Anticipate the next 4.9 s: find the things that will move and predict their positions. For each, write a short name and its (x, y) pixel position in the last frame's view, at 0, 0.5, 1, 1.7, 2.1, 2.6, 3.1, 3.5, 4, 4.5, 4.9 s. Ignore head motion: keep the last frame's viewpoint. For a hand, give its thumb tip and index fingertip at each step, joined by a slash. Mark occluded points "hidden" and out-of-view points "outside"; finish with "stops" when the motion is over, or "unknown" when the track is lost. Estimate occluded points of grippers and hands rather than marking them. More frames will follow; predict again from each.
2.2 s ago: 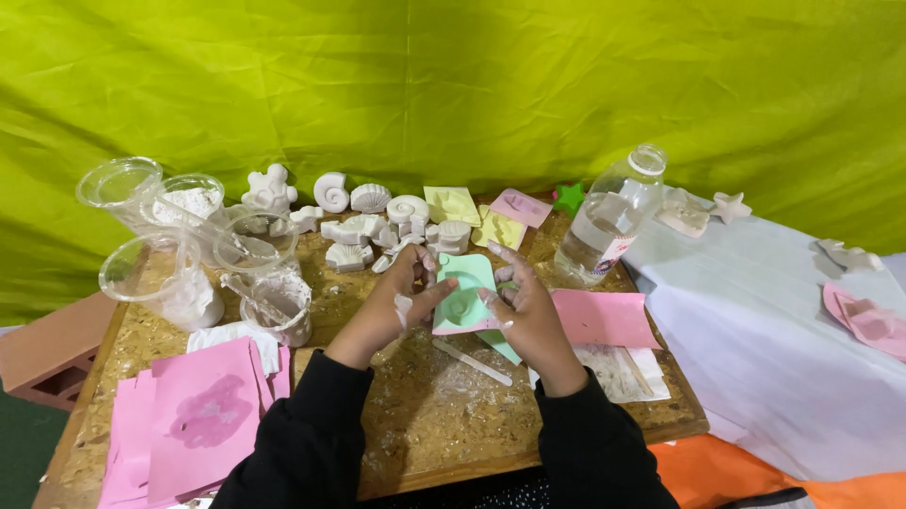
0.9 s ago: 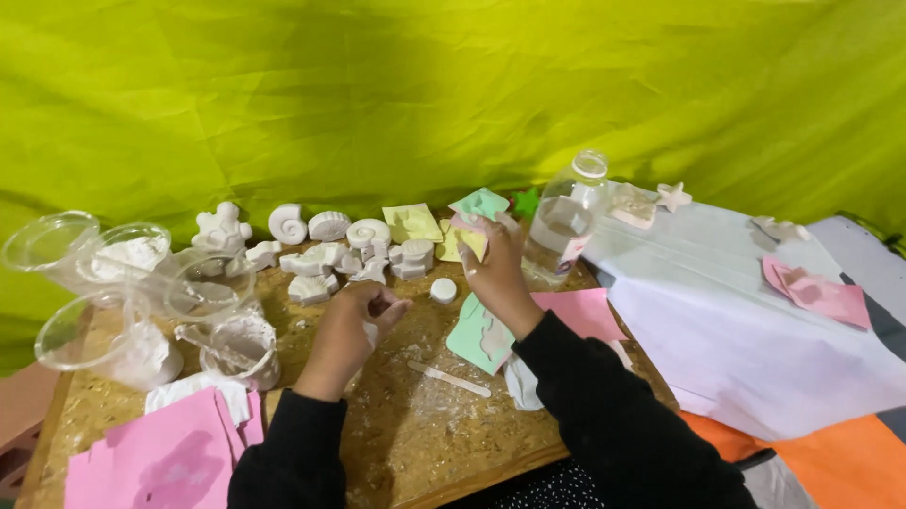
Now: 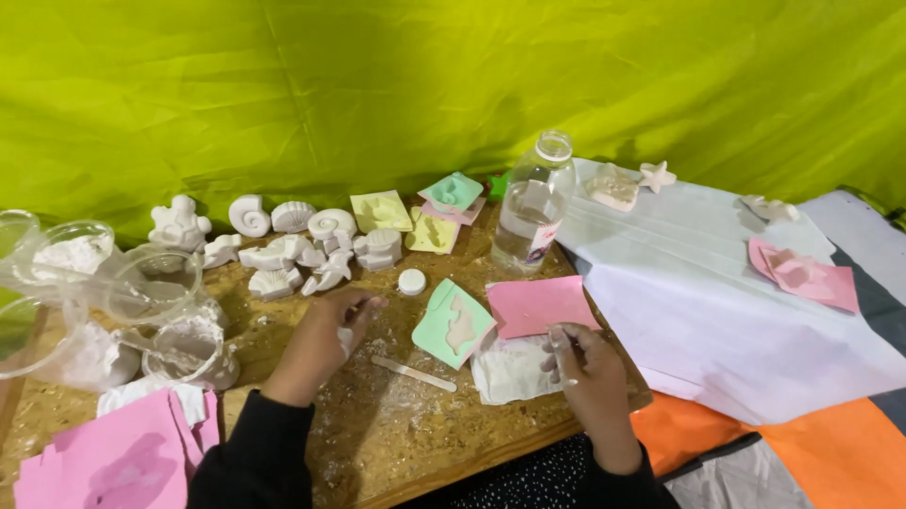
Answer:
green dolphin mold filled with plaster: (453, 324) (454, 324) (450, 335) (441, 333) (440, 329) (446, 331) (446, 333) (452, 333) (432, 316) (440, 315) (528, 280)
pink paper sheet: (542, 305) (542, 305) (542, 305) (526, 321) (524, 318) (568, 293) (707, 284) (542, 341) (468, 346) (481, 349) (568, 311)
left hand: (374, 316)/(382, 309) (426, 331)/(433, 311) (428, 319)/(416, 311) (412, 309)/(416, 304) (409, 306)/(417, 302) (413, 310)/(426, 298) (416, 309)/(426, 296) (425, 313)/(431, 308) (446, 330)/(428, 304) (457, 342)/(460, 325) (445, 332)/(461, 320)
right hand: (556, 338)/(549, 331) (493, 334)/(495, 306) (490, 328)/(498, 313) (539, 359)/(515, 327) (547, 359)/(524, 337) (597, 316)/(599, 305) (687, 331)/(690, 340) (586, 342)/(578, 323) (497, 339)/(505, 334) (479, 353)/(492, 328) (570, 313)/(585, 290)

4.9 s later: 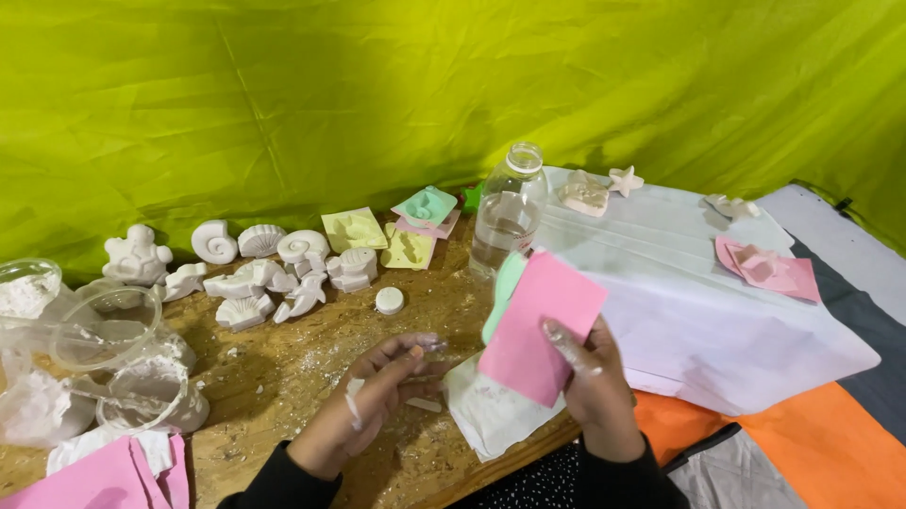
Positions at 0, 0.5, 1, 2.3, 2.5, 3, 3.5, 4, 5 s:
green dolphin mold filled with plaster: (503, 294) (640, 223) (636, 232) stops
pink paper sheet: (542, 327) (670, 243) (672, 245) hidden hidden hidden hidden hidden (596, 275)
stack of stained pink papers: (88, 479) (88, 479) (88, 479) (88, 479) (88, 479) outside outside outside outside
small plaster-coated plastic cup: (154, 396) (154, 396) (154, 396) (154, 396) (154, 396) (154, 396) (154, 396) (154, 396) (331, 388)
plaster-coated stirrer: (109, 394) (109, 394) (109, 394) (109, 394) (109, 394) (109, 394) (109, 394) (109, 394) (298, 379)
left hand: (421, 356)/(436, 341) (408, 347)/(420, 339) (409, 344)/(423, 340) outside outside outside outside outside (328, 432)/(297, 387)
right hand: (545, 327)/(560, 301) (667, 235)/(692, 235) (671, 238)/(728, 205) (415, 359)/(439, 329) (404, 364)/(419, 331) (405, 364)/(422, 329) (400, 369)/(416, 333) (381, 381)/(386, 349) (370, 405)/(370, 356)

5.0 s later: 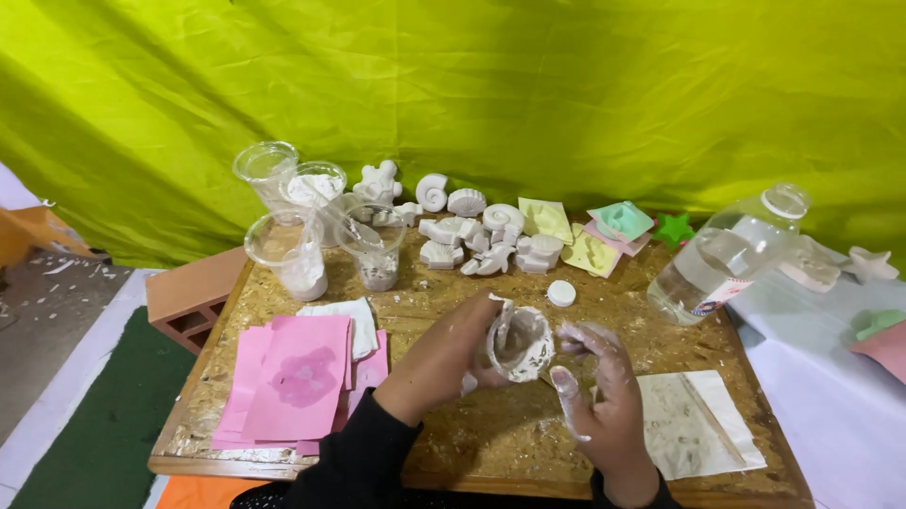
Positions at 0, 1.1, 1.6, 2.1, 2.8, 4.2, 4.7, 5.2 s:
small plaster-coated plastic cup: (520, 344) (515, 312) (502, 306) (512, 314) (502, 300) (488, 302) (500, 296) (489, 312)
plaster-coated stirrer: (503, 324) (537, 298) (510, 311) (532, 292) (515, 304) (513, 284) (522, 292) (502, 318)
left hand: (508, 378)/(501, 330) (522, 348)/(522, 274) (521, 349)/(506, 269) (481, 337)/(506, 280) (516, 340)/(505, 272) (508, 329)/(490, 277) (531, 344)/(513, 263) (505, 327)/(496, 287)
right hand: (559, 371)/(573, 329) (557, 306)/(566, 281) (530, 316)/(525, 306) (550, 300)/(556, 276) (512, 310)/(508, 288) (530, 288)/(516, 272) (524, 294)/(521, 282) (513, 329)/(513, 317)

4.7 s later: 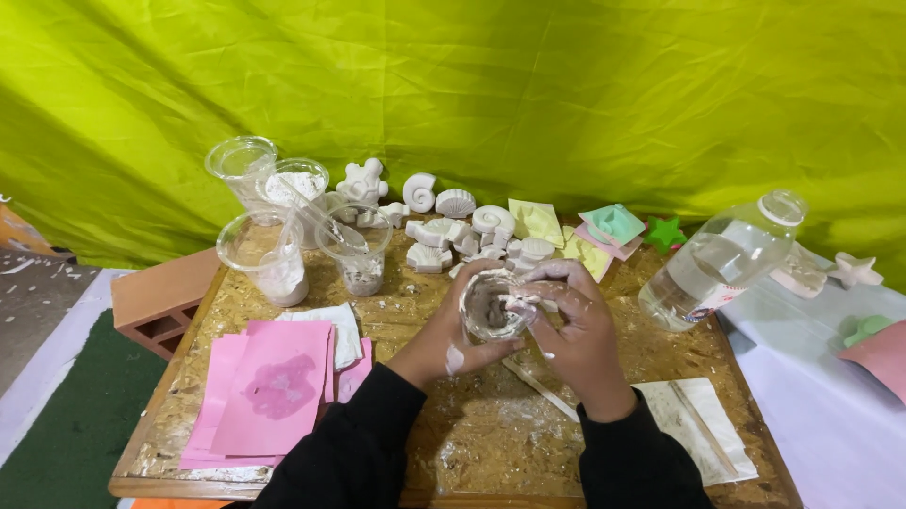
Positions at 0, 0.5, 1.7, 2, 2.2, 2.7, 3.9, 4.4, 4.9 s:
small plaster-coated plastic cup: (494, 304) (481, 320) (492, 334) (489, 337) (488, 341) (484, 336) (486, 325) (487, 324) (484, 331)
plaster-coated stirrer: (518, 301) (498, 328) (504, 343) (502, 348) (499, 352) (490, 346) (512, 335) (491, 339) (491, 344)
left hand: (528, 357)/(509, 270) (498, 337)/(489, 294) (508, 336)/(495, 295) (509, 340)/(491, 294) (513, 352)/(492, 293) (508, 334)/(486, 294) (499, 331)/(485, 277) (492, 324)/(489, 285) (501, 327)/(487, 287)
right hand: (521, 304)/(518, 291) (509, 341)/(509, 328) (515, 349)/(512, 336) (507, 350)/(498, 345) (504, 344)/(493, 336) (492, 340)/(486, 336) (523, 333)/(514, 326) (497, 334)/(486, 328) (501, 342)/(483, 334)

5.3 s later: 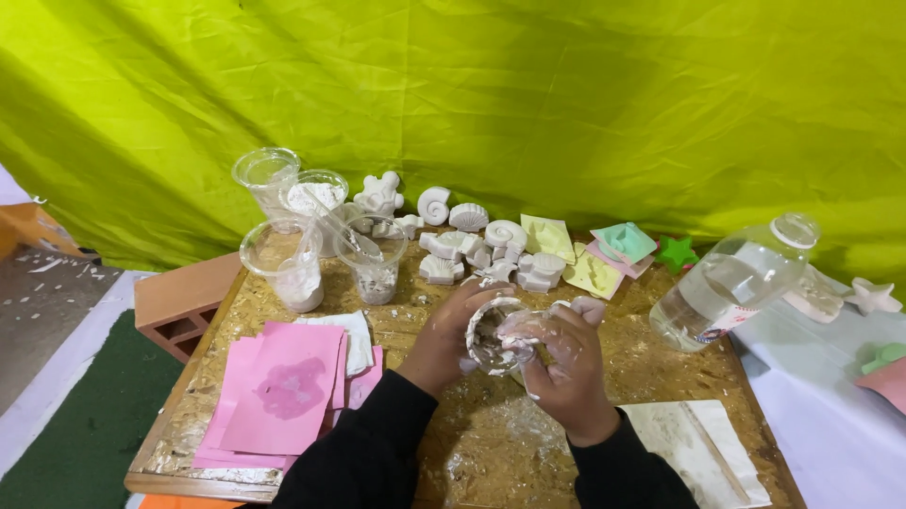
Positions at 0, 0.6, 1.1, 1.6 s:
small plaster-coated plastic cup: (501, 335) (474, 326) (477, 333) (486, 323)
plaster-coated stirrer: (517, 341) (492, 342) (487, 345) (496, 339)
left hand: (509, 347)/(510, 290) (445, 260)/(481, 268) (442, 261)/(460, 295) (459, 262)/(487, 285)
right hand: (534, 347)/(528, 329) (498, 353)/(500, 337) (498, 344)/(483, 338) (502, 346)/(502, 336)

